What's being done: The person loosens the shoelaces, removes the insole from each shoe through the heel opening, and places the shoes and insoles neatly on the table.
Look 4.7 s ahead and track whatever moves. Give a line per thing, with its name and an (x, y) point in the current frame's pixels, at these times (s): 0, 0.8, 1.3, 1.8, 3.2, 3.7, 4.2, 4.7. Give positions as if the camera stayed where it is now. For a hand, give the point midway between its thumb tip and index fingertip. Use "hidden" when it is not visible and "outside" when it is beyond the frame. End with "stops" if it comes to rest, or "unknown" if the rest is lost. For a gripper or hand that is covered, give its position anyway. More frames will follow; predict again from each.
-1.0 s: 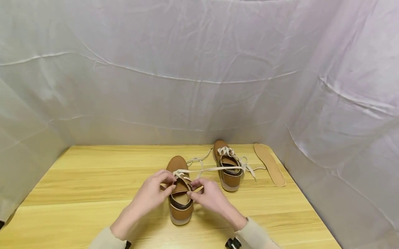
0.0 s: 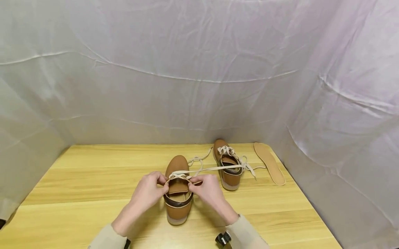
tan insole: (178, 198) (178, 198) (178, 198) (178, 198) (185, 193) stops
cream shoelace: (182, 173) (179, 171) (174, 177) stops
left hand: (168, 186) (159, 185) (170, 181) (170, 188) (164, 195) stops
right hand: (191, 184) (198, 181) (193, 179) (186, 175) (191, 189) (194, 187) (194, 189) (194, 192)

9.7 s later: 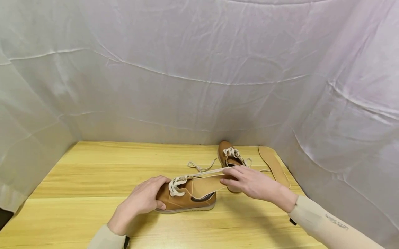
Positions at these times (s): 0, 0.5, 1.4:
tan insole: (204, 187) (207, 185) (218, 185)
right hand: (227, 181) (234, 180) (249, 181)

